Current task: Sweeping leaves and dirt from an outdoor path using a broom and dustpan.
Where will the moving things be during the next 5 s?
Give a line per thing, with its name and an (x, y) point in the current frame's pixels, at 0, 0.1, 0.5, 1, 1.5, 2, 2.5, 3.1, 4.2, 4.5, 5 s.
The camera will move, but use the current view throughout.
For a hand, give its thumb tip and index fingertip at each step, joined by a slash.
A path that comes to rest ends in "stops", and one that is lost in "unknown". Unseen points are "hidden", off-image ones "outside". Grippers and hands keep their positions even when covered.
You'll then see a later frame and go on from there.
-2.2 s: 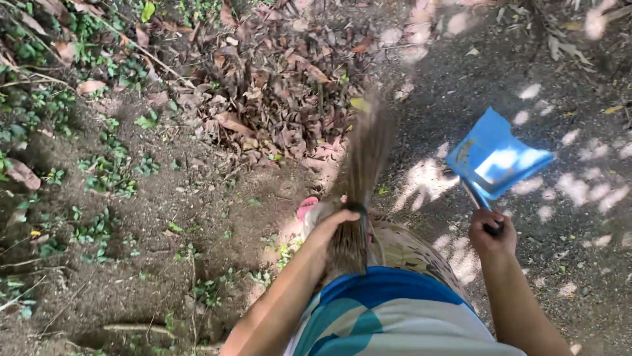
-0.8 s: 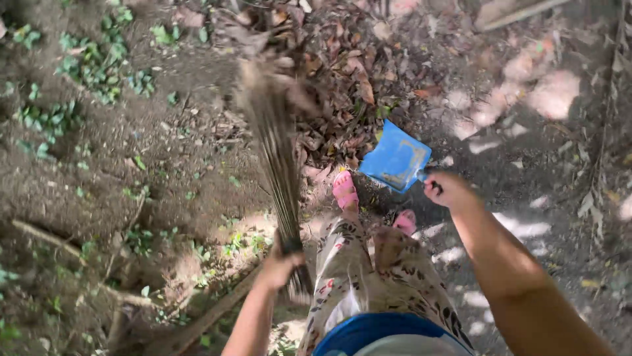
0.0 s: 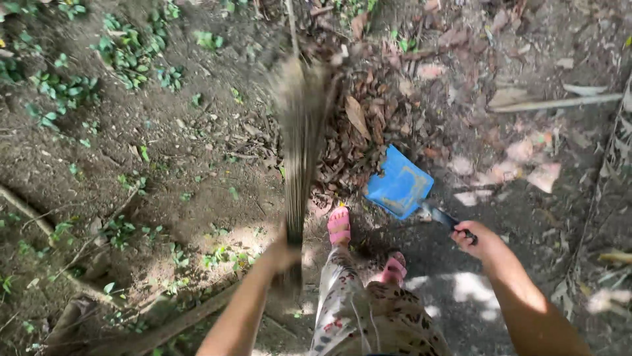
stick broom: (298, 173) (295, 196) (206, 237) (386, 220) (317, 271) (402, 230) (382, 267) (293, 200) (285, 205) (341, 145) (422, 209)
blue dustpan with black handle: (401, 186) (400, 176) (397, 152) (407, 152) (416, 154) (418, 137) (423, 136) (417, 136) (414, 135) (417, 129) (430, 141)
large bunch of dry leaves: (341, 133) (341, 129) (325, 121) (366, 128) (375, 149) (396, 151) (410, 153) (410, 153) (410, 153) (392, 114) (410, 121)
left hand: (300, 256)/(275, 215) (285, 301)/(267, 245) (250, 298)/(228, 277) (435, 300)/(387, 268) outside/(320, 321) (456, 314)/(416, 282) (426, 297)/(429, 293) (345, 239)/(320, 229) (325, 273)/(298, 247) (388, 190)/(347, 182) (475, 295)/(424, 262)
right hand: (454, 224)/(453, 230) (454, 216)/(454, 224) (453, 168)/(458, 173) (447, 158)/(451, 160) (488, 167)/(488, 173) (475, 154)/(478, 157) (476, 155)/(480, 156) (448, 156)/(459, 157) (476, 141)/(470, 149) (474, 139)/(473, 143) (469, 160)/(470, 165)

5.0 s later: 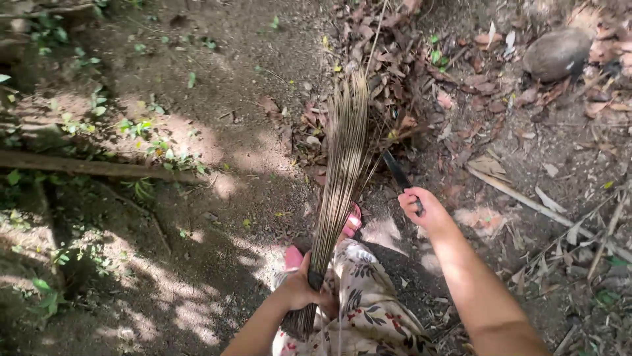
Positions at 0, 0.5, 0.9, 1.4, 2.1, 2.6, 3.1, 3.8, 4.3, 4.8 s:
stick broom: (334, 203) (329, 252) (309, 346) outside outside outside outside outside outside outside
blue dustpan with black handle: (385, 153) (388, 193) (376, 243) (312, 284) outside outside outside outside outside outside
large bunch of dry leaves: (375, 114) (381, 136) (354, 212) (231, 297) outside outside outside outside outside outside
left hand: (322, 303)/(303, 251) outside/(292, 312) outside outside outside outside outside outside outside outside
right hand: (406, 192)/(403, 196) (426, 247)/(418, 244) (426, 292)/(423, 292) (387, 306)/(373, 304) outside outside outside outside outside outside

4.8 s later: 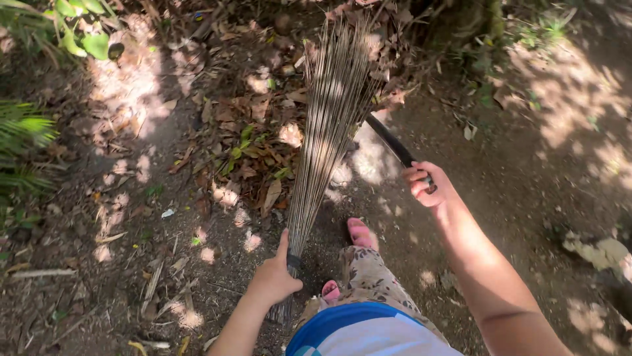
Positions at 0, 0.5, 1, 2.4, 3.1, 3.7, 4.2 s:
stick broom: (316, 168) (269, 125) (250, 130) outside outside outside outside
blue dustpan with black handle: (373, 122) (330, 35) (298, 24) outside outside outside outside
large bunch of dry leaves: (370, 54) (299, 50) (286, 90) hidden hidden hidden hidden
left hand: (296, 285)/(283, 228) (287, 198)/(257, 174) (286, 185)/(249, 176) outside outside outside outside
right hand: (416, 163)/(421, 170) (356, 108)/(360, 99) (368, 105)/(361, 82) outside outside outside outside

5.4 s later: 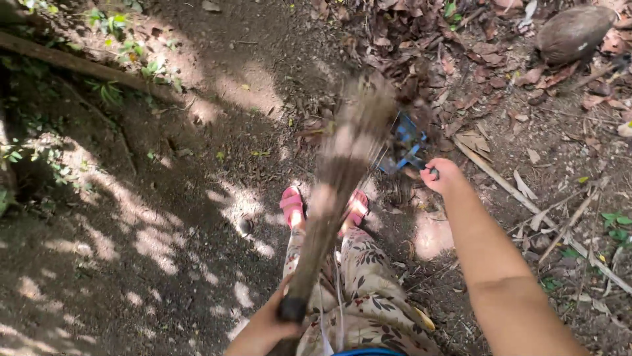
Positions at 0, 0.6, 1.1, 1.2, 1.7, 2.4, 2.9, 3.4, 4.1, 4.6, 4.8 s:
stick broom: (331, 198) (372, 221) (174, 160) (146, 87) (352, 35) (272, 12) (360, 162) (373, 176) (214, 262) outside outside
blue dustpan with black handle: (402, 145) (412, 145) (386, 139) (388, 133) (392, 128) (393, 129) (411, 139) (436, 123) (294, 151) (129, 271) (94, 324)
small bunch of dry leaves: (380, 104) (388, 116) (396, 99) (396, 99) (400, 85) (418, 94) (426, 105) (456, 66) (273, 68) (49, 242) (4, 333)
left hand: (298, 332)/(291, 277) (373, 292)/(368, 258) (183, 224)/(187, 193) (149, 113)/(171, 116) (330, 120)/(318, 76) (281, 107)/(275, 96) (321, 241)/(313, 190) (335, 300)/(317, 232) outside/(209, 310) outside outside
right hand: (428, 164)/(426, 168) (433, 171)/(435, 175) (442, 178)/(432, 182) (440, 177)/(429, 180) (443, 174)/(432, 178) (433, 168)/(425, 174) (438, 190)/(434, 187) (461, 185)/(453, 188) (350, 181)/(346, 182) (183, 266)/(188, 266) (134, 306)/(141, 305)

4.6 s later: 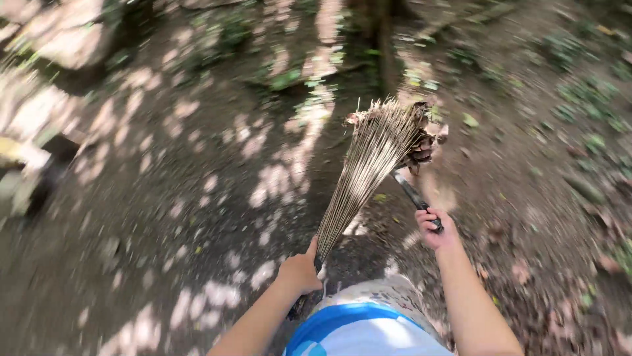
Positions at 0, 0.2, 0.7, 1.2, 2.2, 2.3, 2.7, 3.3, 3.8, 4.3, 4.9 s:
stick broom: (351, 198) (293, 214) (142, 262) outside outside outside outside outside outside (257, 202) (421, 199)
blue dustpan with black handle: (399, 177) (339, 170) (179, 196) (32, 297) outside outside outside outside (258, 215) (481, 250) outside
small bunch of dry leaves: (410, 133) (334, 128) (140, 172) outside outside outside outside hidden hidden hidden hidden
left hand: (314, 285)/(311, 234) (288, 307)/(270, 258) (195, 336)/(155, 319) outside outside outside outside outside outside (239, 221)/(252, 229) (424, 189)/(431, 197)
right hand: (429, 206)/(425, 209) (378, 189)/(375, 193) (226, 185)/(227, 189) (85, 254)/(88, 258) outside outside outside outside (296, 260)/(301, 261) (441, 303)/(438, 304) outside

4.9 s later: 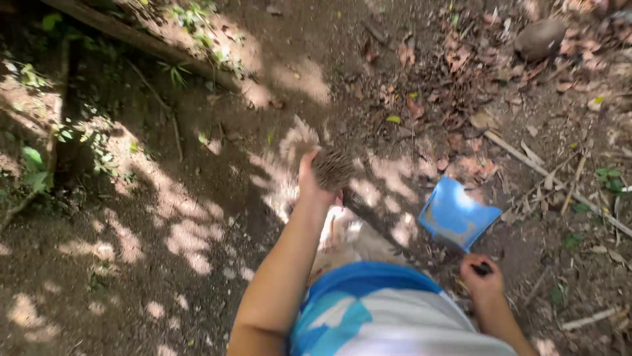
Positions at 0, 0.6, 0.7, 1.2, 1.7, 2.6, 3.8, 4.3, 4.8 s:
stick broom: (321, 163) (294, 119) (335, 100) outside outside outside (481, 77) (392, 37) (452, 122)
blue dustpan with black handle: (457, 216) (477, 156) (470, 155) (454, 145) (456, 108) (468, 126) (493, 124) (482, 138) (481, 136)
leaf scraps and dirt: (449, 79) (449, 79) (449, 79) (449, 79) (449, 79) (449, 79) (481, 92) (461, 93) (455, 106)
left hand: (312, 152)/(325, 151) (310, 122)/(318, 127) (344, 108)/(353, 116) outside/(259, 3) (290, 28)/(274, 16) outside (451, 100)/(444, 82) (381, 71)/(361, 51) (432, 166)/(437, 158)
right hand: (487, 256)/(486, 258) (493, 214)/(486, 213) (488, 213)/(481, 213) (467, 198)/(461, 200) (463, 168)/(456, 170) (478, 188)/(466, 192) (501, 154)/(496, 156) (505, 187)/(488, 190) (495, 158)/(491, 159)

